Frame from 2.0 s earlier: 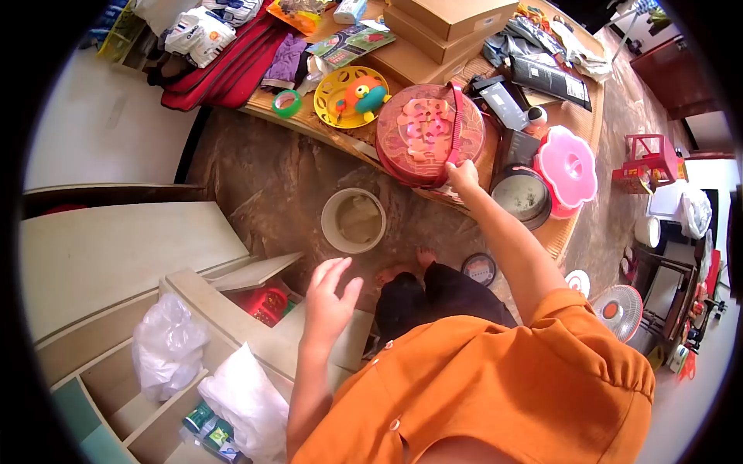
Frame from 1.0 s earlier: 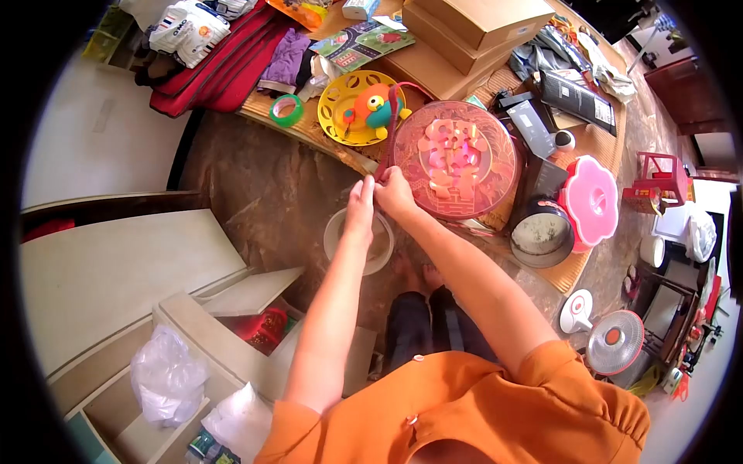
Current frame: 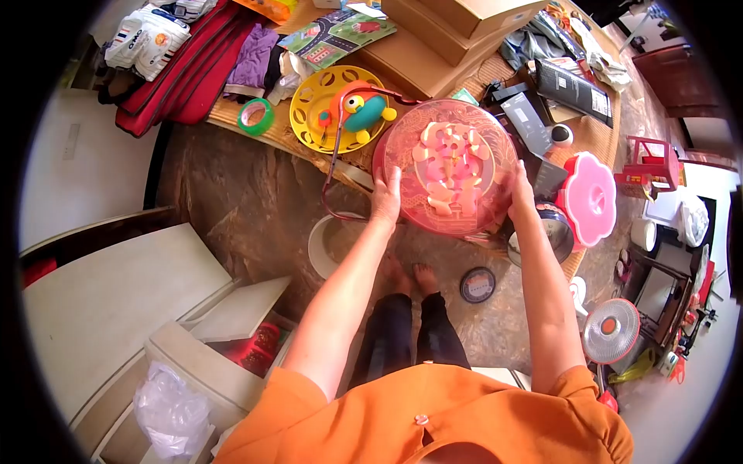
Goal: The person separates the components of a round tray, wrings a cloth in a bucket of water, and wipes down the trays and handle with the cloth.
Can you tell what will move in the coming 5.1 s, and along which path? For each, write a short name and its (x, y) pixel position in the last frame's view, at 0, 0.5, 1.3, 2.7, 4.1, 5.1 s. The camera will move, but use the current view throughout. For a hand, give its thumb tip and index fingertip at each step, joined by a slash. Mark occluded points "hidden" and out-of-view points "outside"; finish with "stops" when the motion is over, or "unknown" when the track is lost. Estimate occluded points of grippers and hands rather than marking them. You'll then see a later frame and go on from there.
red round tray tier with patterned lid: (449, 167) (472, 173) (569, 225) (529, 297) (590, 276) (576, 266)
left hand: (395, 170)/(385, 164) (444, 195)/(400, 172) (546, 311)/(560, 266) (502, 327)/(479, 263) (568, 268)/(556, 250) (412, 214)/(409, 211)
right hand: (519, 164)/(504, 167) (534, 176)/(518, 172) (567, 226)/(550, 209) (552, 315)/(541, 306) (587, 307)/(582, 298) (577, 302)/(565, 290)

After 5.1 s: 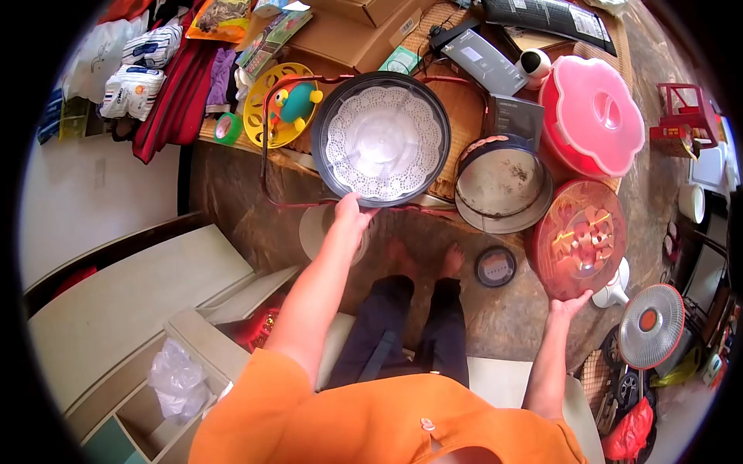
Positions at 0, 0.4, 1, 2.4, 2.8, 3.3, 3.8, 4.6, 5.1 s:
red and black tray tier with white doily: (381, 139) (379, 141) (233, 161) (215, 245) (218, 247) (217, 254) (247, 238) (359, 152) (374, 138)
red round base tray with handles: (308, 142) (308, 142) (308, 142) (338, 125) (327, 116) (305, 76) (535, 37) (686, 208) (636, 175)
left hand: (359, 191)/(362, 188) (356, 202)/(358, 193) (239, 240)/(247, 226) (238, 300)/(242, 292) (241, 302)/(245, 292) (246, 304)/(249, 293) (266, 296)/(268, 283) (347, 213)/(351, 204) (369, 196)/(372, 187)
right hand: (594, 291)/(580, 273) (591, 295)/(577, 271) (539, 293)/(531, 294) (367, 93)/(369, 96) (368, 80)/(371, 86) (391, 66)/(383, 67) (445, 147)/(419, 126) (548, 239)/(532, 222) (551, 247)/(540, 239)

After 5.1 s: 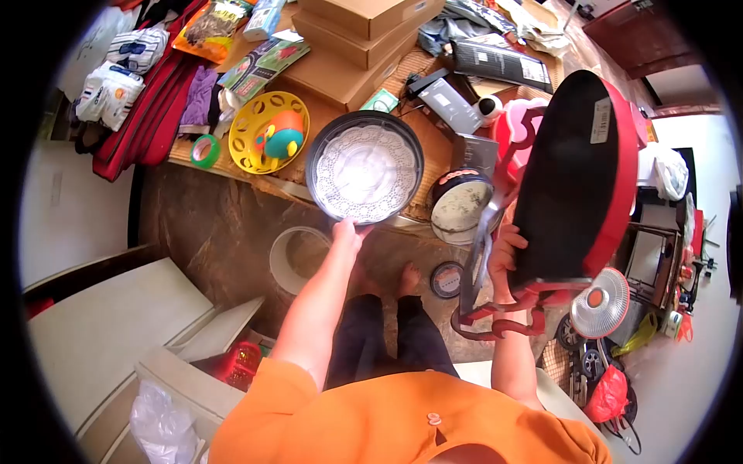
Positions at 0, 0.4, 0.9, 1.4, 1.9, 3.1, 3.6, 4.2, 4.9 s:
red and black tray tier with white doily: (365, 168) (357, 164) (262, 154) (355, 175) (353, 173) (379, 189) stops
red round base tray with handles: (574, 186) (570, 189) (533, 188) (533, 204) (460, 201) (420, 123) (370, 135) (322, 145) (320, 149)
left hand: (356, 219)/(356, 212) (341, 223)/(350, 216) (284, 211)/(328, 215) (332, 236)/(337, 225) (350, 215)/(351, 207) (270, 222)/(265, 216) (254, 219)/(260, 212) (246, 209)/(248, 208) (245, 205)/(247, 200)
right hand: (525, 235)/(519, 230) (536, 237)/(527, 229) (546, 238)/(540, 223) (558, 257)/(545, 242) (525, 247)/(510, 234) (526, 155)/(504, 148) (433, 125)/(426, 126) (372, 143)/(377, 144) (385, 206)/(387, 185)

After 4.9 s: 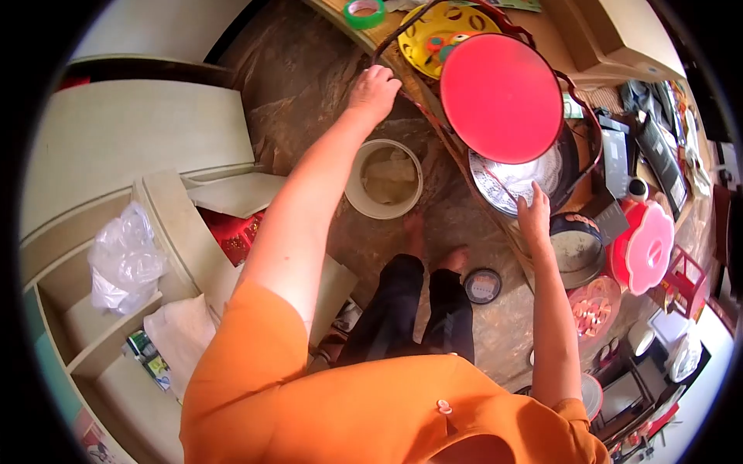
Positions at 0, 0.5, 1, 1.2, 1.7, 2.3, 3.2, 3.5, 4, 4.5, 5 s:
cream cleaning cloth: (391, 175) (391, 175) (390, 172) (385, 175) (377, 182) (376, 187) (372, 178) (375, 176) (372, 174) (364, 183) (354, 194)
left hand: (392, 88)/(397, 85) (380, 186)/(378, 179) (391, 181)/(391, 180) (386, 185)/(386, 181) (358, 178)/(369, 180) (371, 183)/(380, 180) (361, 172)/(373, 170) (372, 172)/(367, 169) (388, 192)/(392, 185) (407, 206)/(410, 202) (398, 211)/(402, 209)
right hand: (521, 199)/(536, 182) (433, 216)/(427, 206) (402, 196)/(398, 191) (387, 183)/(393, 176) (387, 168)/(385, 172) (365, 171)/(371, 174) (370, 166)/(370, 169) (380, 162)/(376, 164) (366, 180)/(366, 185) (372, 187)/(375, 188) (366, 188)/(367, 188)

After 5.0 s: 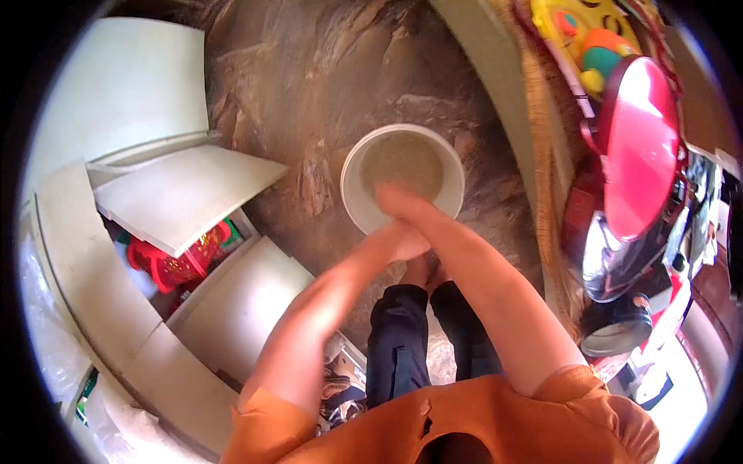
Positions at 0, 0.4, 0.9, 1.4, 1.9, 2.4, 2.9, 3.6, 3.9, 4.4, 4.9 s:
red round base tray with handles: (641, 147) (641, 147) (641, 147) (640, 146) (673, 149) (702, 203) hidden hidden hidden hidden hidden
cream cleaning cloth: (399, 249) (392, 291) (656, 340) (666, 190) (687, 176) hidden hidden hidden hidden hidden hidden
left hand: (428, 245)/(434, 241) (348, 249)/(347, 240) (638, 382)/(631, 293) (641, 174)/(619, 138) (703, 208)/(690, 164) unknown
right hand: (381, 199)/(380, 197) (433, 296)/(423, 258) (670, 337)/(675, 299) (668, 185)/(683, 162) (691, 160)/(703, 148) unknown

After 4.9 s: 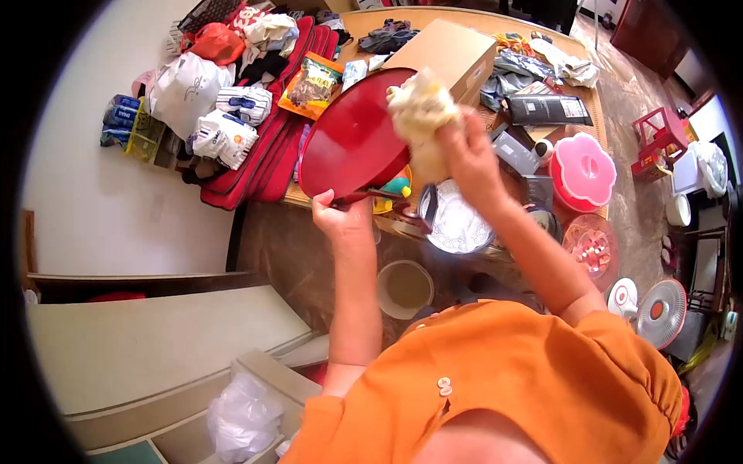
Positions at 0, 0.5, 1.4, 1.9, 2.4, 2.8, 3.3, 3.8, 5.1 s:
red round base tray with handles: (366, 137) (366, 127) (371, 186) (378, 194) (373, 207) (345, 206) (319, 214) (309, 214) (288, 216)
cream cleaning cloth: (423, 117) (438, 114) (446, 136) (404, 90) (349, 134) (314, 209) (388, 140) (288, 194) (315, 248)
left hand: (325, 191)/(326, 163) (331, 203)/(326, 169) (303, 270)/(311, 227) (335, 287)/(327, 242) (352, 278)/(343, 239) (335, 268)/(322, 225) (329, 279)/(326, 242) (324, 275)/(312, 234) (270, 260)/(286, 230)
right hand: (441, 124)/(435, 113) (463, 94)/(463, 93) (456, 127)/(437, 128) (404, 82)/(420, 60) (352, 146)/(366, 108) (322, 242)/(298, 219) (404, 151)/(401, 127) (300, 214)/(274, 199) (321, 273)/(292, 268)

